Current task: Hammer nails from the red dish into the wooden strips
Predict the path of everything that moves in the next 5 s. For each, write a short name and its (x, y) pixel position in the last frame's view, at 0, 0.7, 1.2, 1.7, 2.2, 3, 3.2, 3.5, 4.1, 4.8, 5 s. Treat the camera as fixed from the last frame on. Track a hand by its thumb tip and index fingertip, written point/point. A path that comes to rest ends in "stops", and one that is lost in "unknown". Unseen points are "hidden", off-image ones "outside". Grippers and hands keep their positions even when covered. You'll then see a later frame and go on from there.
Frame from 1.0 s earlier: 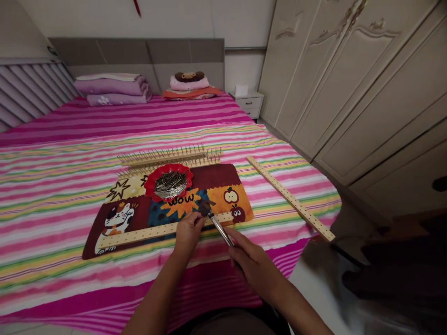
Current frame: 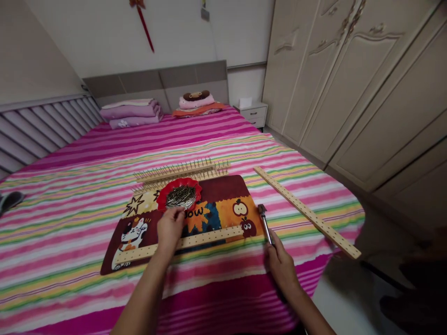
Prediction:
claw hammer: (268, 237) (269, 237) (269, 237) (269, 237) (270, 238) (269, 238) (269, 247) (234, 260) (256, 234) (267, 236) (268, 236)
small metal nail: hidden (182, 202) (180, 202) (202, 227) (206, 231) (208, 232) (210, 233) (210, 235) (210, 235) hidden hidden
left hand: (185, 212)/(187, 211) (181, 202)/(181, 205) (183, 203)/(180, 199) (205, 227)/(202, 226) (209, 230)/(204, 228) (208, 232)/(207, 232) (208, 232)/(209, 233) (208, 233)/(209, 237) (209, 234)/(210, 234) (177, 209)/(181, 209) (178, 207)/(179, 210)
right hand: (269, 243)/(269, 230) (269, 243)/(270, 228) (269, 243)/(269, 229) (270, 243)/(269, 229) (270, 244)/(269, 229) (269, 244)/(270, 230) (269, 249)/(269, 232) (237, 269)/(229, 246) (257, 241)/(254, 223) (268, 240)/(267, 226) (268, 241)/(267, 226)

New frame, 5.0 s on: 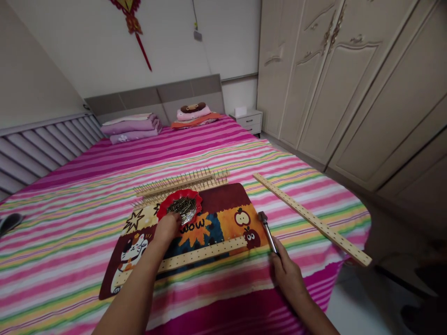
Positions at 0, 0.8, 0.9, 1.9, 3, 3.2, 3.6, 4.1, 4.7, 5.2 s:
claw hammer: (272, 247) (272, 246) (272, 246) (270, 247) (228, 280) (223, 278) (235, 267) (269, 253) stops
small metal nail: hidden hidden (176, 217) (202, 244) (206, 246) (206, 246) (207, 247) hidden hidden hidden
right hand: (273, 251)/(271, 235) (272, 252)/(270, 236) (272, 252)/(271, 236) (270, 253)/(269, 235) (223, 286)/(225, 261) (219, 284)/(219, 260) (232, 270)/(235, 246) (264, 252)/(269, 238) stops

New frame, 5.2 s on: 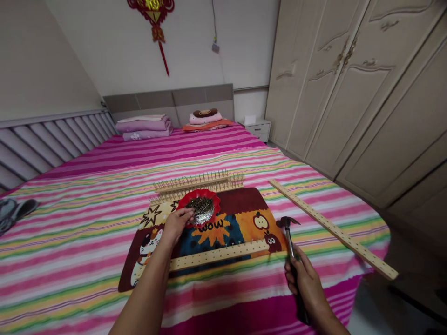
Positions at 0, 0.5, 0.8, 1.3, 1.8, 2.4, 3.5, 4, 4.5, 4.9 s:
claw hammer: (292, 260) (292, 258) (292, 257) (292, 257) (292, 257) (250, 278) (286, 254) stops
small metal nail: (193, 212) (189, 214) (204, 229) (218, 244) (219, 246) (220, 250) hidden hidden hidden hidden
small metal nail: hidden hidden hidden hidden hidden hidden hidden hidden (198, 217) (203, 242)
left hand: (196, 211)/(195, 211) (192, 212)/(189, 211) (205, 229)/(202, 228) (219, 243)/(217, 243) (219, 247)/(219, 246) (220, 248)/(221, 251) (199, 220)/(202, 220) (199, 218)/(200, 222) (196, 219)/(198, 215) (204, 244)/(203, 240)
right hand: (290, 254)/(291, 242) (290, 254)/(290, 242) (290, 254)/(291, 242) (290, 254)/(291, 242) (290, 257)/(291, 242) (249, 281)/(240, 256) (284, 254)/(285, 240) stops

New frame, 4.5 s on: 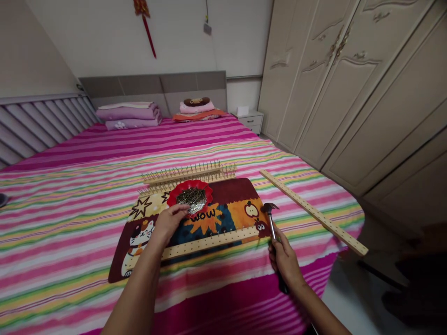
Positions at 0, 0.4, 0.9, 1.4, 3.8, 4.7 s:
claw hammer: (274, 238) (274, 239) (275, 238) (261, 246) (271, 239) (271, 237)
small metal nail: (189, 207) (195, 231) (203, 234) (205, 236) hidden hidden
small metal nail: hidden hidden hidden hidden (183, 231) (195, 238)
left hand: (187, 209)/(189, 206) (196, 233)/(194, 229) (203, 234)/(203, 232) (205, 237)/(207, 238) (182, 233)/(180, 228) (197, 237)/(194, 235)
right hand: (272, 238)/(273, 225) (273, 238)/(273, 226) (273, 239)/(273, 225) (261, 250)/(257, 230) (269, 238)/(270, 224) (269, 238)/(270, 225)

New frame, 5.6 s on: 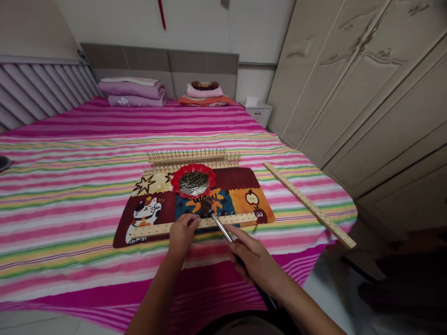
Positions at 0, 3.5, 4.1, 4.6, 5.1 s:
claw hammer: (230, 241) (268, 226) (259, 233) (216, 242) (259, 214)
left hand: (199, 219)/(199, 220) (192, 216)/(190, 213) (192, 219)/(194, 219) stops
right hand: (230, 243)/(223, 224) (266, 225)/(268, 213) (257, 232)/(258, 216) (214, 246)/(208, 226) (258, 218)/(257, 204)

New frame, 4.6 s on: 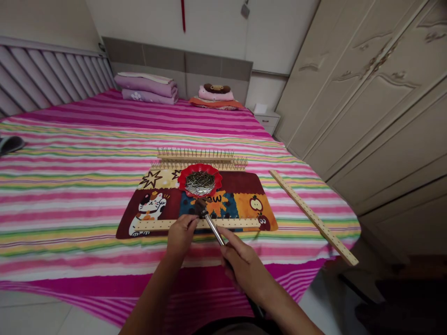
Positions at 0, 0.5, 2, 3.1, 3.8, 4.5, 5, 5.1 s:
claw hammer: (221, 243) (265, 220) (269, 230) (224, 245) (265, 226) (268, 231) stops
left hand: (197, 219)/(200, 221) (197, 219)/(199, 220) (189, 214)/(186, 215) (190, 220)/(190, 221) (190, 221)/(190, 220) (197, 191)/(199, 194) (195, 184)/(196, 180) (191, 188)/(192, 186)
right hand: (220, 246)/(214, 226) (264, 223)/(263, 210) (269, 232)/(270, 220) (226, 247)/(219, 228) (265, 227)/(264, 212) (268, 233)/(268, 222) stops

